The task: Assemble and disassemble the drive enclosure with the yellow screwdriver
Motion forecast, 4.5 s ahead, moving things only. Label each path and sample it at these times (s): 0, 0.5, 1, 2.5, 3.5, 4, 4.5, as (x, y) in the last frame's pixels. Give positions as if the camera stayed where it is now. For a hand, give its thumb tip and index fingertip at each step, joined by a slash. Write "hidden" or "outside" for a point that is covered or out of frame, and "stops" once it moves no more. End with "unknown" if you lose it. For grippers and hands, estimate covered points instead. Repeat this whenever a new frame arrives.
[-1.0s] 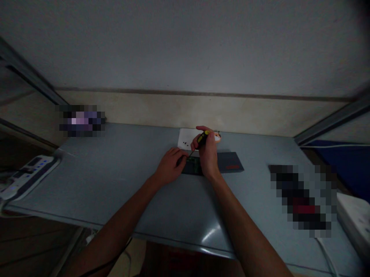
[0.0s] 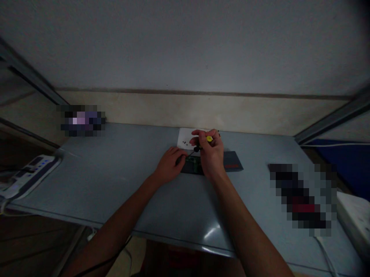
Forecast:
right hand: (200, 132)/(204, 137) (213, 129)/(203, 130) (208, 131)/(202, 140) (198, 136)/(205, 140) (212, 131)/(201, 128) (209, 132)/(209, 140) (210, 131)/(206, 136)

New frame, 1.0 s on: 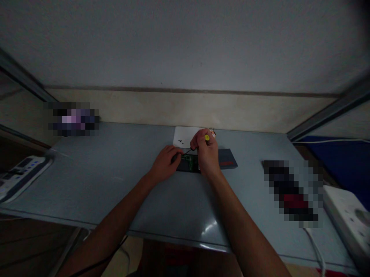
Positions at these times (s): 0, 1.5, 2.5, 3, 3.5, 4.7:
right hand: (202, 128)/(197, 138) (192, 134)/(200, 138) (206, 129)/(195, 126) (203, 129)/(204, 138) (204, 129)/(201, 134) (207, 129)/(195, 132)

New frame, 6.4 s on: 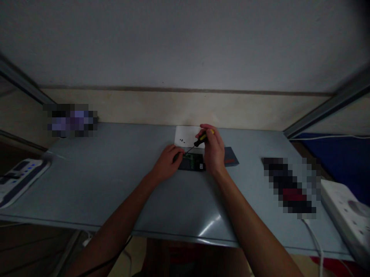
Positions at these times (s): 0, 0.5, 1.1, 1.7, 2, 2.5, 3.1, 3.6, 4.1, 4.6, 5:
yellow and black screwdriver: (201, 140) (203, 142) (206, 139) (244, 128) (232, 146) (227, 154) (204, 159) (198, 156) (194, 158) (210, 144) (234, 135)
drive enclosure base with green circuit board: (191, 162) (190, 162) (191, 162) (191, 161) (189, 161) (189, 164) (184, 162) (183, 161) (185, 163) (193, 161) (194, 160)
dark gray enclosure cover: (229, 156) (229, 156) (229, 156) (229, 156) (221, 158) (218, 160) (196, 163) (192, 161) (189, 163) (196, 160) (196, 158)
left hand: (182, 154)/(185, 155) (182, 154)/(186, 154) (182, 154)/(186, 154) (185, 158)/(187, 148) (184, 173)/(189, 152) (184, 175)/(189, 152) (186, 175)/(188, 149) (187, 175)/(187, 146) (187, 178)/(188, 150) (186, 164)/(185, 154) (185, 157)/(185, 156)
right hand: (208, 129)/(202, 128) (205, 132)/(204, 130) (204, 130)/(207, 133) (234, 128)/(234, 126) (223, 156)/(218, 142) (217, 166)/(214, 150) (200, 173)/(198, 160) (190, 169)/(188, 151) (187, 174)/(180, 154) (200, 146)/(197, 138) (240, 123)/(229, 122)

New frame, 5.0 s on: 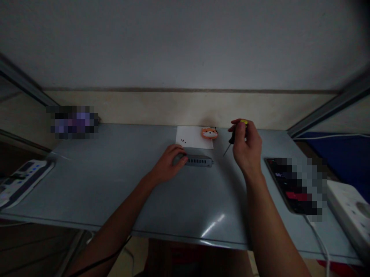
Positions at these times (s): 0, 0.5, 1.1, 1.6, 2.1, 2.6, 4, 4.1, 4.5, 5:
yellow and black screwdriver: (235, 135) (231, 129) (206, 136) (209, 133) (212, 137) (211, 137) (228, 136) (230, 135) (226, 131) (208, 134)
small black screw: (185, 142) (185, 142) (185, 142) (185, 140) (183, 155) (181, 155) hidden hidden hidden hidden
left hand: (186, 157)/(187, 156) (182, 150)/(183, 157) (185, 158)/(186, 149) (185, 159)/(186, 152) (183, 159)/(183, 146) (181, 159)/(183, 149) (184, 158)/(186, 156) (184, 158)/(186, 156) (183, 158)/(186, 152) (183, 159)/(185, 152)
right hand: (242, 123)/(231, 122) (242, 121)/(233, 122) (213, 129)/(207, 130) (220, 127)/(212, 127) (224, 126)/(214, 131) (221, 127)/(211, 131) (240, 123)/(230, 129) (243, 122)/(233, 128) (240, 122)/(229, 126) (218, 129)/(211, 128)

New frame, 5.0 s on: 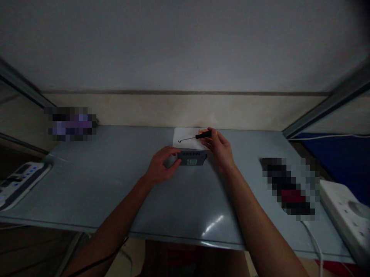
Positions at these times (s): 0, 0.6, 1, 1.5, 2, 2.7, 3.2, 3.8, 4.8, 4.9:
yellow and black screwdriver: (203, 135) (205, 135) (227, 136) (225, 138) (225, 139) (226, 139) (226, 139) (229, 140) stops
left hand: (180, 160)/(181, 153) (180, 160)/(181, 153) (177, 156)/(179, 151) (190, 163)/(197, 158) (190, 162)/(195, 157) (189, 162)/(195, 157) (189, 164)/(198, 156) stops
right hand: (213, 130)/(207, 129) (215, 129)/(209, 129) (236, 126)/(232, 129) (233, 127)/(230, 131) (233, 129)/(229, 131) (234, 129)/(230, 132) (234, 131)/(230, 132) (237, 130)/(235, 132) stops

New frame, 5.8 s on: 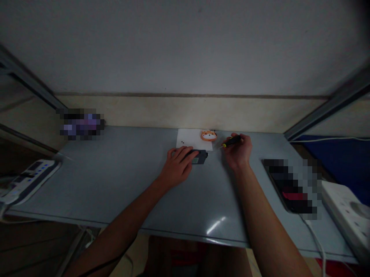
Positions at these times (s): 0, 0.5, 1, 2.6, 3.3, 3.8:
left hand: (191, 162)/(199, 153) (98, 133)/(83, 115) (91, 138)/(73, 120) unknown

